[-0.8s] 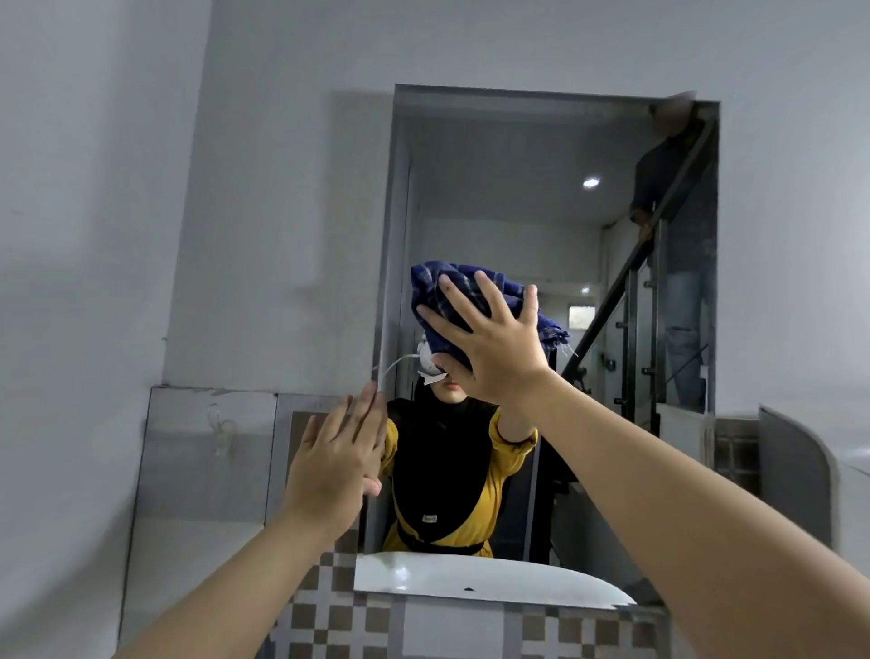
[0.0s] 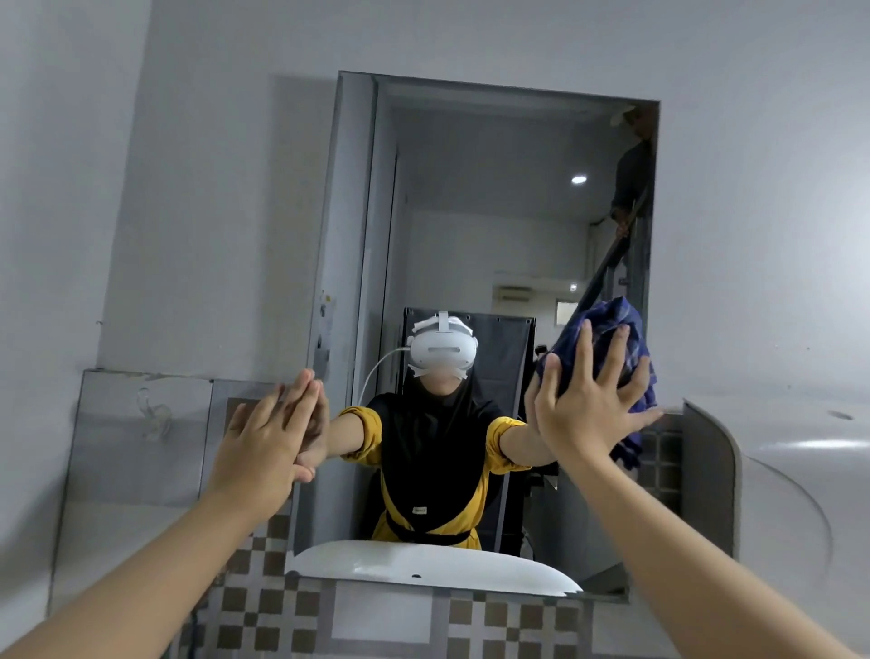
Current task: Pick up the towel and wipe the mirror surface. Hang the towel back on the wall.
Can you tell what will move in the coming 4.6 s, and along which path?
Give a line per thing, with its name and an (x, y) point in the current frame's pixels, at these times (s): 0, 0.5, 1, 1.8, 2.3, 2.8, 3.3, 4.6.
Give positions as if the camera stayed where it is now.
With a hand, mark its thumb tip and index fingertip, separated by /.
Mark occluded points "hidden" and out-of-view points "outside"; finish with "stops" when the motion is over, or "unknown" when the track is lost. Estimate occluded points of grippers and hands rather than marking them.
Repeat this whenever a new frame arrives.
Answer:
blue plaid towel: (605, 367) (441, 363) (376, 390) (596, 469) (458, 464) (368, 492) (539, 529) (270, 568)
left hand: (304, 489)/(314, 390) (291, 521)/(304, 427) (293, 541)/(292, 435) (296, 540)/(294, 436) (293, 559)/(285, 462) (287, 562)/(281, 467) (287, 566)/(282, 469) (243, 532)/(262, 496)
right hand: (551, 357)/(584, 323) (381, 380)/(402, 337) (338, 435)/(331, 389) (554, 474)/(586, 437) (406, 469)/(438, 434) (326, 534)/(325, 489) (496, 555)/(517, 508) (244, 597)/(264, 540)

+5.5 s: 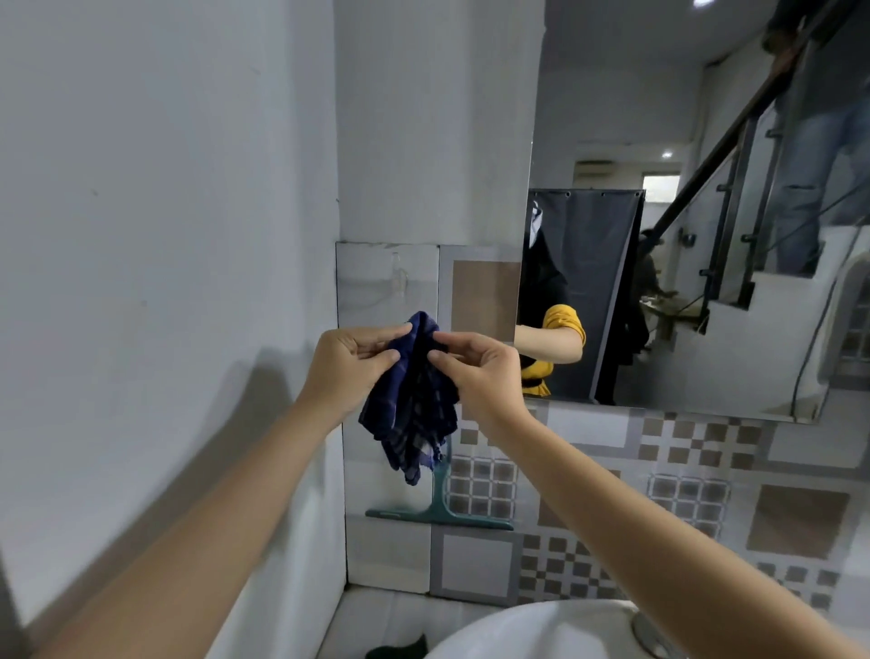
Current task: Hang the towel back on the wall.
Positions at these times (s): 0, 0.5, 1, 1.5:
blue plaid towel: (411, 394) (405, 335) (396, 312) (392, 314)
left hand: (397, 354)/(411, 326) (375, 292)/(387, 269) (362, 266)/(383, 244) (371, 268)/(388, 246)
right hand: (432, 355)/(433, 337) (423, 272)/(409, 259) (405, 252)/(404, 246) (406, 263)/(393, 248)

